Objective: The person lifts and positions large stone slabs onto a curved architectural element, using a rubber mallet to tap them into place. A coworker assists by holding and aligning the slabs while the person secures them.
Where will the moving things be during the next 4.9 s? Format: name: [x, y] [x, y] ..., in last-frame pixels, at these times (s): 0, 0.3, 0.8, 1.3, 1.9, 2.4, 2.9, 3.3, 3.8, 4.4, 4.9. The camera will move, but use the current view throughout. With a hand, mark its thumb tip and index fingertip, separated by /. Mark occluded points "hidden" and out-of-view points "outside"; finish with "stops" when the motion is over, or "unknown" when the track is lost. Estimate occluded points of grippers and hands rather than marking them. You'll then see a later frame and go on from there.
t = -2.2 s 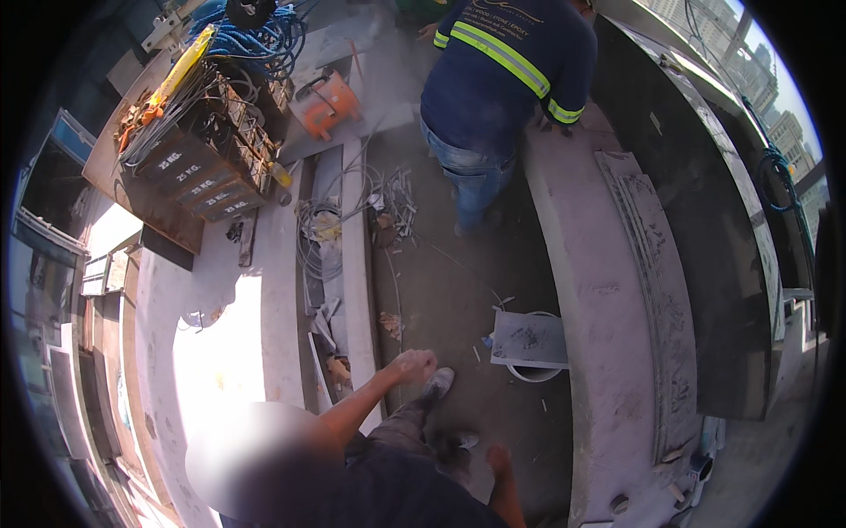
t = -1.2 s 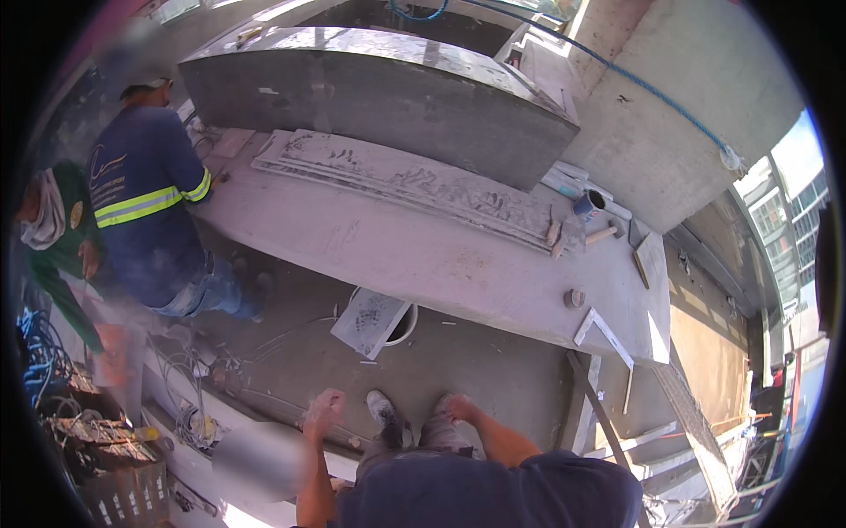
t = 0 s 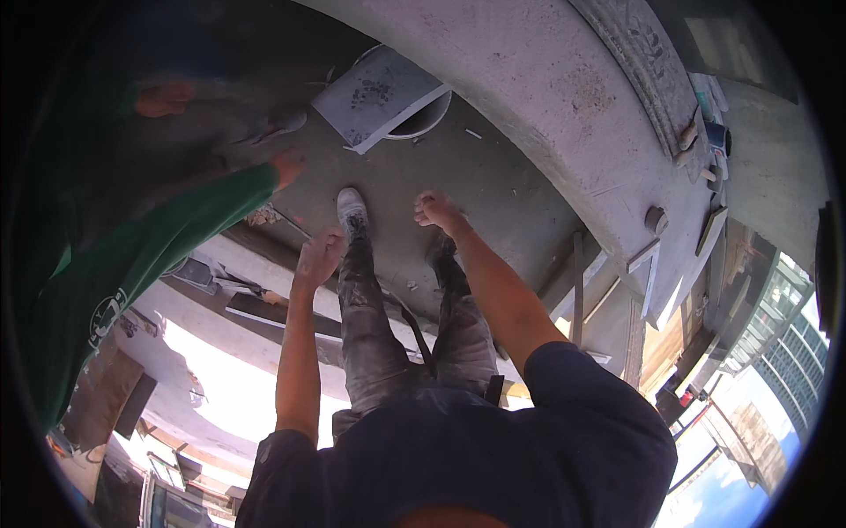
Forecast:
gray rectangular tile piece: [379, 98] [382, 95] [350, 84] [363, 89] [383, 91] [383, 91] [379, 90] [384, 86] [424, 119] stops
metal claw hammer: hidden hidden hidden hidden hidden hidden hidden [440, 169] [496, 255] [706, 329] hidden
left hand: [338, 242]/[336, 232] [368, 150]/[358, 153] [319, 98]/[315, 98] [326, 102]/[326, 103] [342, 119]/[346, 126] [352, 119]/[348, 115] [349, 113]/[346, 112] [359, 117]/[351, 117] [425, 197]/[425, 200] [655, 255]/[642, 257] unknown
right hand: [421, 199]/[415, 201] [410, 142]/[404, 132] [408, 214]/[401, 206] [422, 243]/[418, 241] [399, 134]/[395, 126] [377, 102]/[377, 95] [404, 132]/[408, 129] [448, 206]/[457, 207] [509, 274]/[508, 278] [699, 327]/[713, 311] unknown

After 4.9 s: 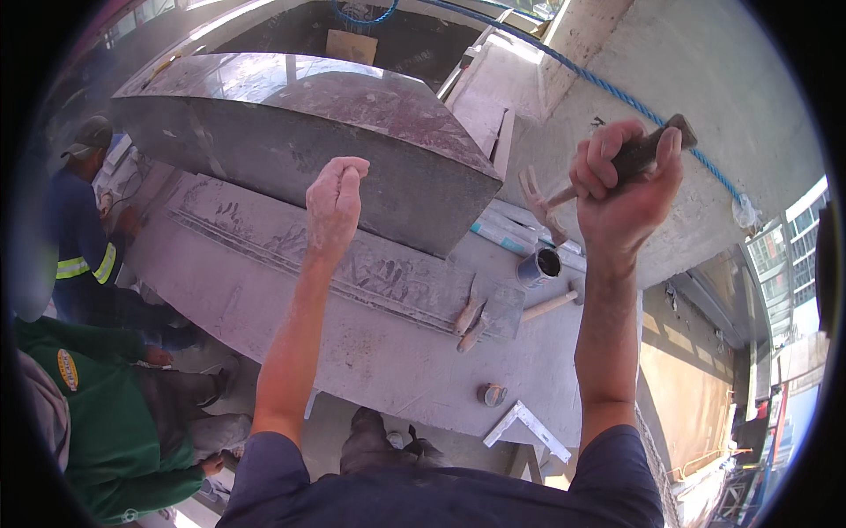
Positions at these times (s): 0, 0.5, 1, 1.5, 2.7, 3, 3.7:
metal claw hammer: [582, 187] [460, 81] [451, 83] hidden [458, 85] [447, 90] [449, 90]
left hand: [349, 173]/[362, 168] [398, 62]/[399, 59] [403, 78]/[399, 79] [404, 75]/[405, 74] [406, 75]/[397, 85] stops
right hand: [664, 135]/[607, 153] [419, 53]/[444, 72] [375, 35]/[390, 52] [361, 55]/[374, 64] [410, 16]/[406, 34] [388, 19]/[386, 37] [397, 14]/[402, 28]

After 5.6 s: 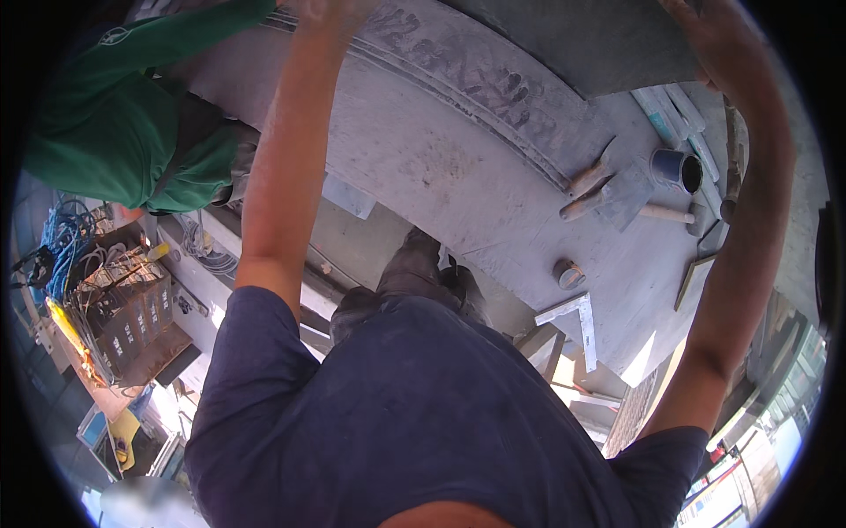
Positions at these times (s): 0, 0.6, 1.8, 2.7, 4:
metal claw hammer: hidden outside hidden [595, 134] [642, 260]
rubber mallet with wooden handle: [671, 215] [671, 215] [671, 215] [671, 215] [700, 261]

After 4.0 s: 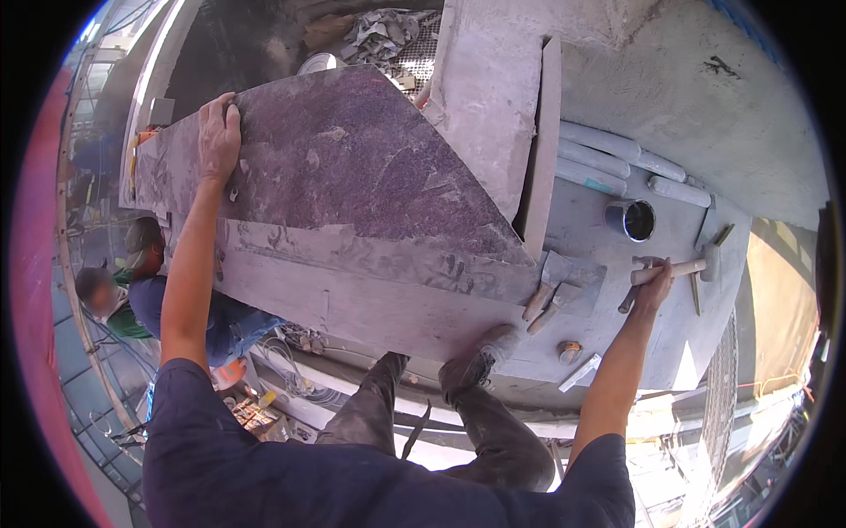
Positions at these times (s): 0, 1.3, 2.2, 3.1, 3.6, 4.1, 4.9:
rubber mallet with wooden handle: [681, 269] hidden [193, 108] [192, 68] [173, 47] [319, 125] [291, 157]
left hand: [232, 107]/[230, 93] [228, 177]/[219, 153] [233, 171]/[224, 150] [231, 181]/[222, 159] [232, 180]/[222, 159] [234, 174]/[225, 151] [235, 170]/[226, 147]

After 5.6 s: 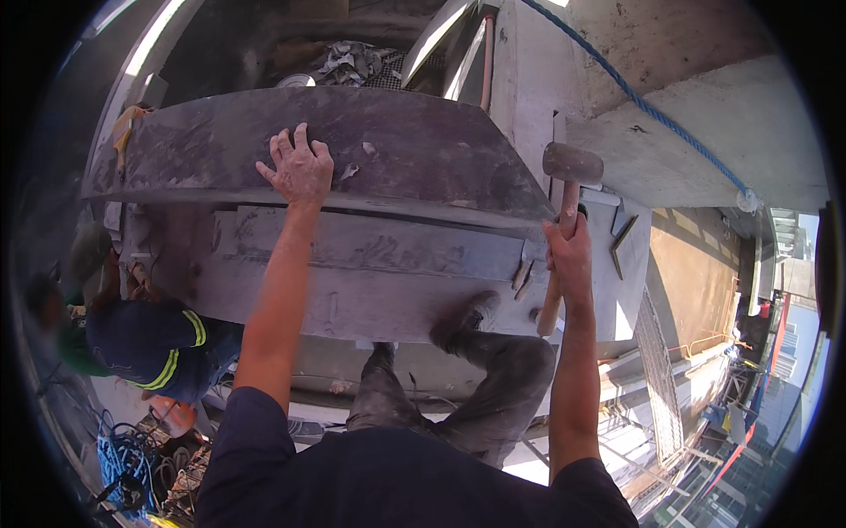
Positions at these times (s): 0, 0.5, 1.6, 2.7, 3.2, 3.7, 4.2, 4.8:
rubber mallet with wooden handle: [570, 205] [518, 104] [417, 57] [338, 47] [331, 112] [337, 110] [349, 97] [340, 80]
left hand: [316, 146]/[300, 126] [269, 144]/[253, 133] [294, 142]/[275, 125] [255, 144]/[224, 185] [250, 164]/[233, 209] [246, 165]/[231, 209] [240, 162]/[224, 207] [247, 159]/[231, 202]
right hand: [550, 218]/[555, 228] [517, 120]/[522, 119] [440, 67]/[453, 62] [358, 47]/[361, 42] [359, 102]/[359, 102] [360, 99]/[361, 96] [362, 86]/[362, 87] [365, 75]/[368, 73]

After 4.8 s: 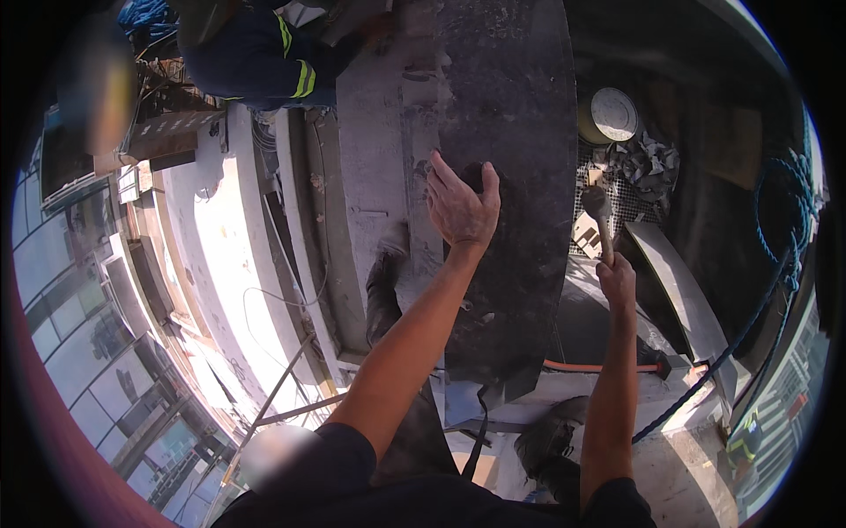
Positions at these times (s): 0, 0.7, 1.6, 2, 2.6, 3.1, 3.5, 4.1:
rubber mallet with wooden handle: [603, 230] [525, 281] [517, 263] [513, 254] [506, 247] [548, 321] [554, 426] [559, 422]
left hand: [486, 167]/[431, 154] [361, 258]/[364, 254] [541, 118]/[573, 106] [514, 167]/[547, 158] [570, 99]/[576, 90] [569, 114]/[578, 110] [580, 98]/[592, 95] [592, 123]/[603, 117]
right hand: [601, 264]/[606, 262] [499, 277]/[497, 291] [490, 272]/[491, 288] [487, 270]/[493, 284] [478, 267]/[490, 281] [520, 315]/[513, 330] [539, 421]/[539, 430] [556, 406]/[571, 424]

